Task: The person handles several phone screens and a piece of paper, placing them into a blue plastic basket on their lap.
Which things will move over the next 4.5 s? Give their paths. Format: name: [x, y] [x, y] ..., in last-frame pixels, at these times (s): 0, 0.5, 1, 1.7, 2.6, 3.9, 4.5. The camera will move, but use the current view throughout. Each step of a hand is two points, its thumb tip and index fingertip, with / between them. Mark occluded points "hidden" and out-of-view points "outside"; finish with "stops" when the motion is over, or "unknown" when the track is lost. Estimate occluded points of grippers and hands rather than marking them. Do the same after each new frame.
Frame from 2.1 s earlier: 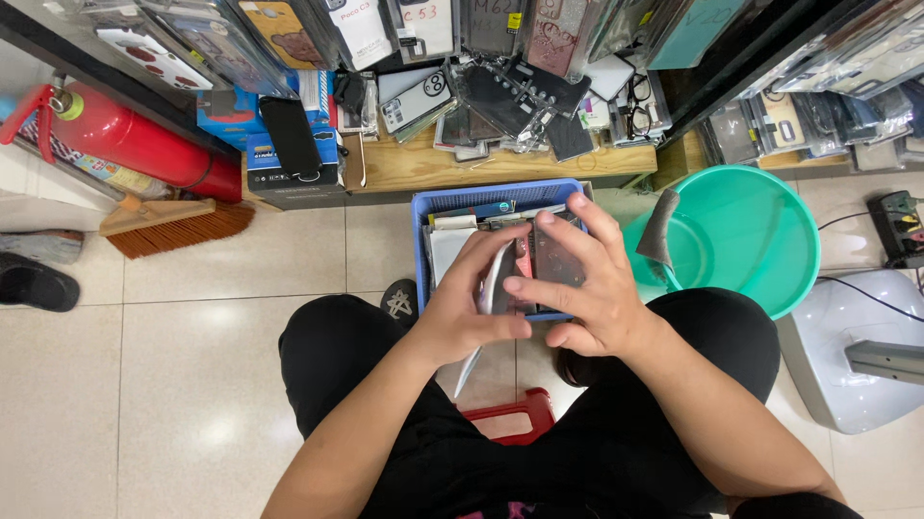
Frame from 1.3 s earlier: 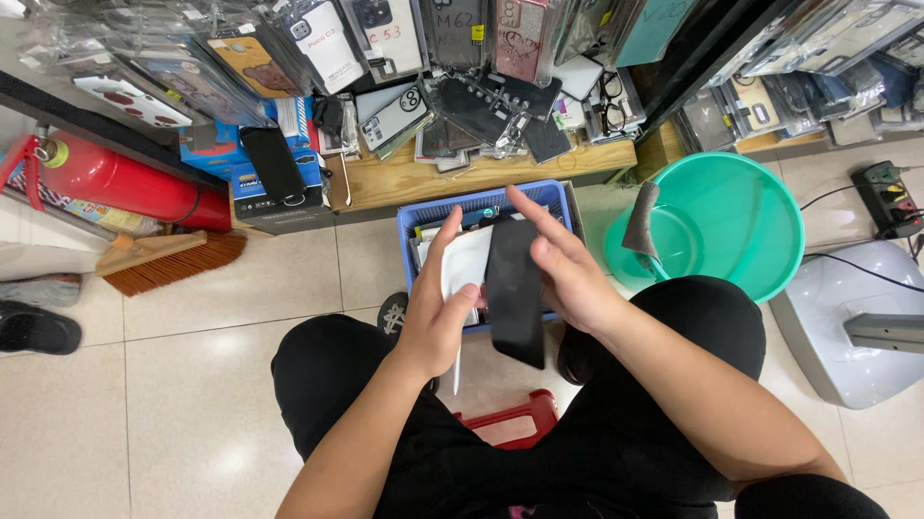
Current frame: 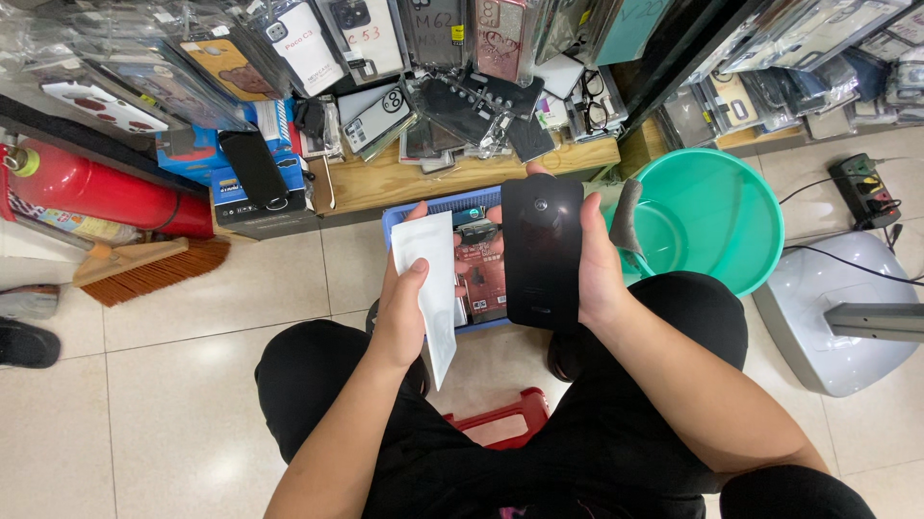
black screen protector: [543, 252] [546, 248] [541, 255] [550, 249] [548, 262] [565, 218] [533, 223]
white paper sleeve: [430, 288] [430, 287] [432, 287] [435, 288] [461, 270] [464, 317] [444, 281]
left hand: [425, 263]/[423, 210] [424, 259]/[425, 210] [427, 258]/[423, 210] [427, 254]/[442, 218] [458, 266]/[457, 273] [460, 267]/[469, 259] [461, 268]/[468, 259]
right hand: [598, 195]/[529, 167] [594, 190]/[534, 166] [593, 230]/[535, 173] [612, 189]/[533, 163] [611, 188]/[542, 157] [644, 170]/[600, 134] [610, 176]/[592, 159]

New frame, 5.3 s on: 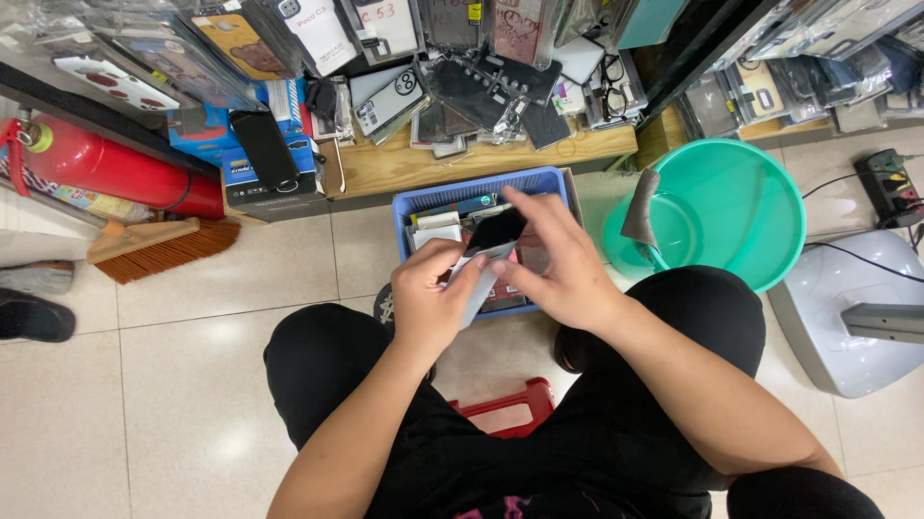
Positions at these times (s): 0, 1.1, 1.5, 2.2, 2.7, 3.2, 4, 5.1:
white paper sleeve: [475, 285] [489, 292] [449, 267] [473, 262] [504, 283] [490, 310] [443, 257] [448, 262]
left hand: [477, 256]/[478, 250] [502, 264]/[489, 273] [434, 222]/[434, 244] [445, 243]/[450, 255] [489, 253]/[471, 285] [482, 247]/[487, 253] [367, 188]/[400, 180] [436, 252]/[431, 260]
right hand: [495, 265]/[506, 192] [500, 259]/[499, 241] [458, 342]/[462, 350] [472, 287]/[472, 305] [530, 226]/[520, 241] [504, 242]/[501, 253] [471, 253]/[471, 260] [459, 274]/[467, 263]

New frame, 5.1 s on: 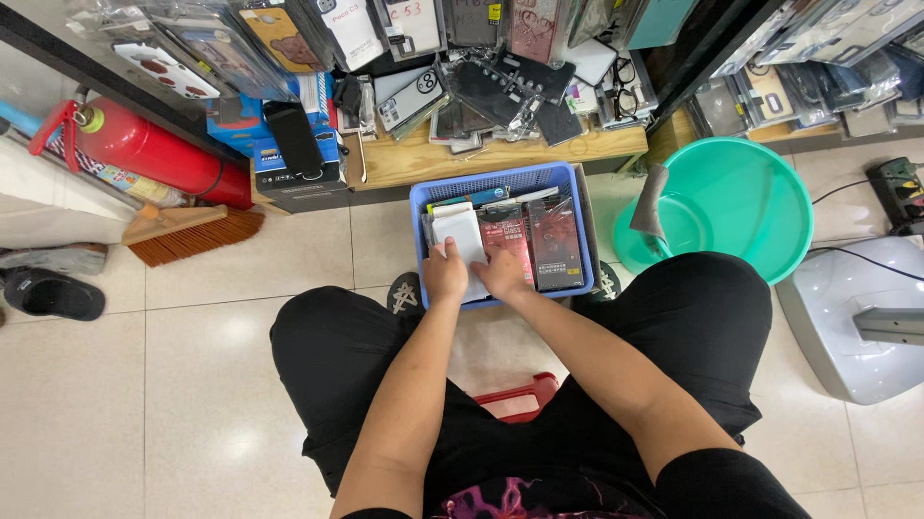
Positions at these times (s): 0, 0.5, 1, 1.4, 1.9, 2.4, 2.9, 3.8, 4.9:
stack of white paper sleeves: [458, 255] [469, 250] [469, 249] [506, 221] [510, 227] [492, 158] [465, 157] [479, 152] [483, 143]
left hand: [449, 238]/[444, 248] [467, 256]/[452, 242] [463, 248]/[451, 242] [496, 228]/[480, 207] [508, 243]/[492, 214] [481, 161]/[483, 156] [444, 162]/[518, 142] [466, 160]/[486, 151] [456, 151]/[464, 148]
right hand: [470, 263]/[478, 254] [478, 263]/[484, 254] [477, 261]/[480, 253] [509, 232]/[525, 210] [512, 236]/[525, 206] [509, 182]/[507, 180] [487, 206]/[478, 224] [500, 200]/[485, 230] [511, 193]/[488, 226]

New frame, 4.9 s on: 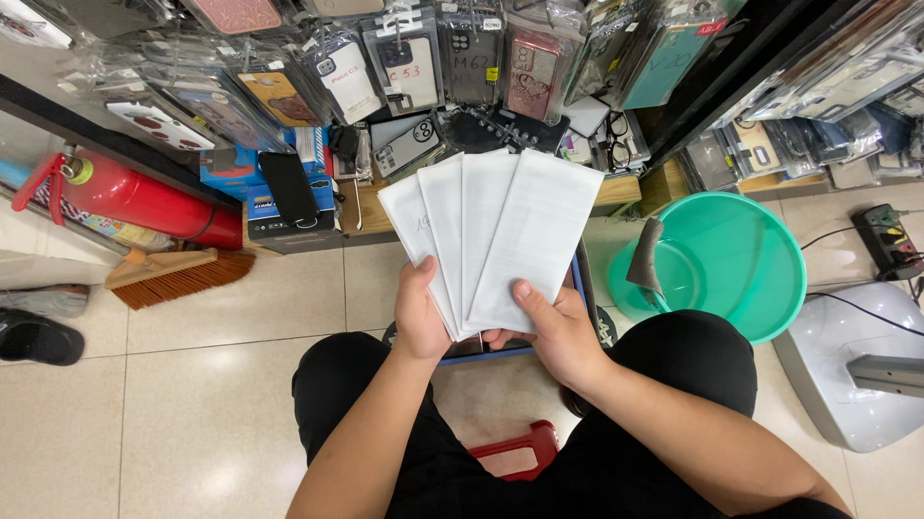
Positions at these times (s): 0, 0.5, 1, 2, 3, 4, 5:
stack of white paper sleeves: [488, 238] [488, 231] [494, 227] [467, 261] [472, 239] [594, 197] [494, 294]
red screen protector box: [463, 339] [463, 339] [463, 339] [463, 339] [463, 339] [470, 256] [481, 262]
left hand: [461, 246]/[468, 239] [453, 234]/[458, 229] [426, 243]/[439, 221] [447, 258]/[450, 230] [501, 263]/[449, 210] [497, 292]/[445, 247] [472, 265]/[452, 257]
right hand: [515, 279]/[492, 311] [521, 272]/[497, 304] [527, 265]/[500, 297] [495, 307]/[507, 311] [486, 267]/[502, 274] [574, 209]/[572, 210] [515, 302]/[509, 284]

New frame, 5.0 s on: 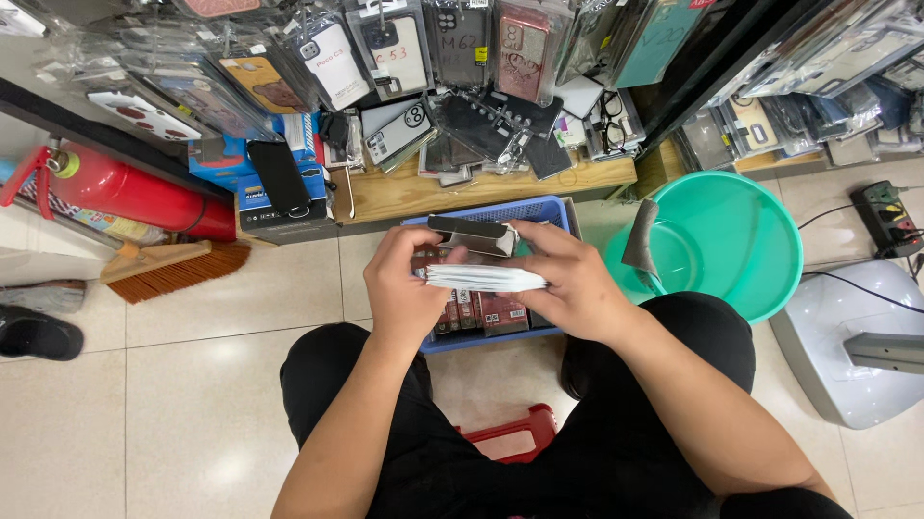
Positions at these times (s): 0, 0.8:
stack of white paper sleeves: [484, 277] [511, 270]
left hand: [461, 248]/[440, 240] [418, 241]/[430, 240]

